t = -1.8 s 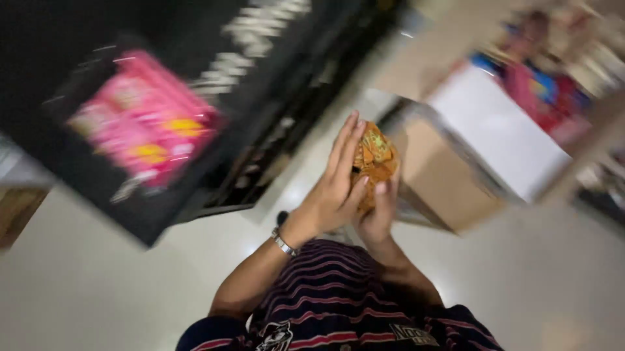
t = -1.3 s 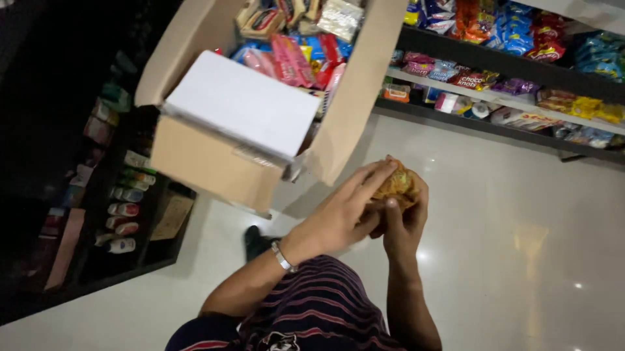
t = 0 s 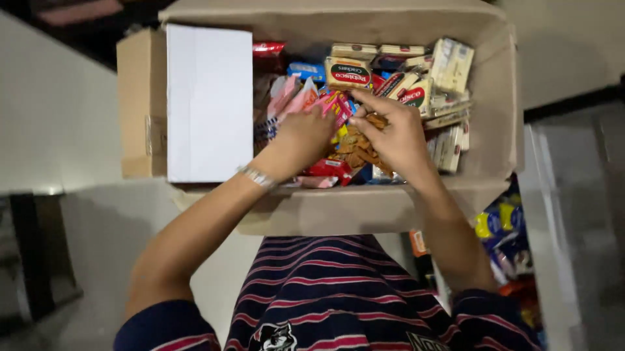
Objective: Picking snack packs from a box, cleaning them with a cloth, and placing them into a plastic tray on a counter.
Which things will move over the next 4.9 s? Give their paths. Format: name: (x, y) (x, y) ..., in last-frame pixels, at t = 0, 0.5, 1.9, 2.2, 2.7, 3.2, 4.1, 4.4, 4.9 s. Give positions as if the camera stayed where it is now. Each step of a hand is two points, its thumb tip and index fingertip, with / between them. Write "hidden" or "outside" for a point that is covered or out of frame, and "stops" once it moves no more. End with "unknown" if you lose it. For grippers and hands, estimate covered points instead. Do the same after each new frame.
orange cloth: (359, 146) (438, 150) (88, 281) outside outside outside outside outside outside
pink wafer pack: (334, 105) (340, 98) outside outside outside outside outside outside outside
left hand: (330, 140)/(328, 121) (342, 123)/(332, 76) outside outside outside outside outside outside outside
right hand: (353, 121)/(355, 90) (476, 142)/(451, 124) (130, 281)/(89, 256) outside outside outside outside outside outside

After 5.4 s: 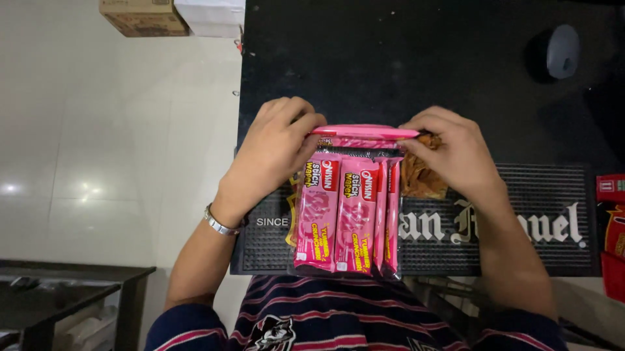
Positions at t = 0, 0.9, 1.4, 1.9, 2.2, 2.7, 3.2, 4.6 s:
orange cloth: (422, 171) (419, 194) (415, 197) (413, 200) (419, 197) (428, 206) (437, 223) outside
pink wafer pack: (361, 135) (350, 152) (350, 150) (349, 153) (346, 158) (347, 166) (342, 178) hidden
left hand: (318, 138)/(321, 123) (319, 155)/(323, 143) (324, 157)/(327, 137) (341, 164)/(328, 145) (336, 174)/(322, 154) (334, 187)/(325, 157) (345, 257)/(356, 223) outside
right hand: (403, 143)/(405, 127) (393, 158)/(390, 148) (371, 189)/(377, 141) (366, 189)/(378, 144) (366, 192)/(366, 146) (364, 201)/(367, 154) (432, 197)/(444, 157) outside

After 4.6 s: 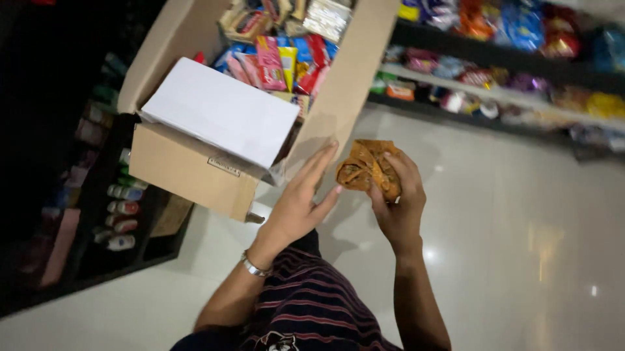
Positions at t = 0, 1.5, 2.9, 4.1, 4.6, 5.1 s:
orange cloth: (371, 170) outside (341, 308) outside outside outside
pink wafer pack: (270, 63) outside (418, 300) outside outside outside
left hand: (340, 193)/(335, 146) outside (438, 294)/(337, 315) outside outside outside
right hand: (371, 182)/(389, 156) (341, 4)/outside (362, 277)/(311, 306) outside outside outside

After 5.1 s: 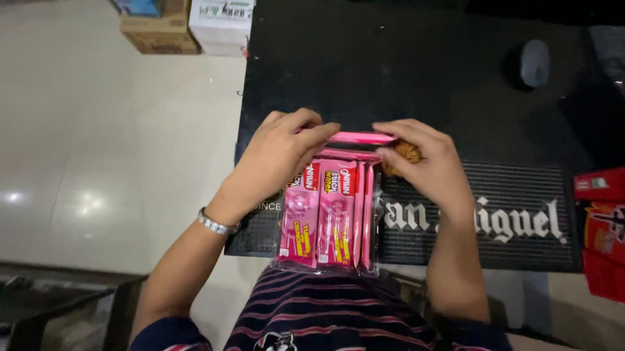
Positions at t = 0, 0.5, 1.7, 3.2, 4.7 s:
orange cloth: (401, 156) (402, 152) (387, 150) (401, 257) outside
pink wafer pack: (340, 155) (340, 155) (340, 155) (355, 175) outside
pink wafer pack: (352, 138) (340, 135) (327, 139) (359, 160) outside
clear plastic tray of pink wafer packs: (330, 205) (330, 205) (330, 205) (336, 222) outside
left hand: (318, 143)/(333, 123) (297, 137)/(302, 120) (298, 163)/(301, 135) (283, 204)/(284, 204) outside
right hand: (379, 152)/(379, 125) (384, 145)/(382, 131) (362, 160)/(362, 138) (394, 234)/(395, 237) outside

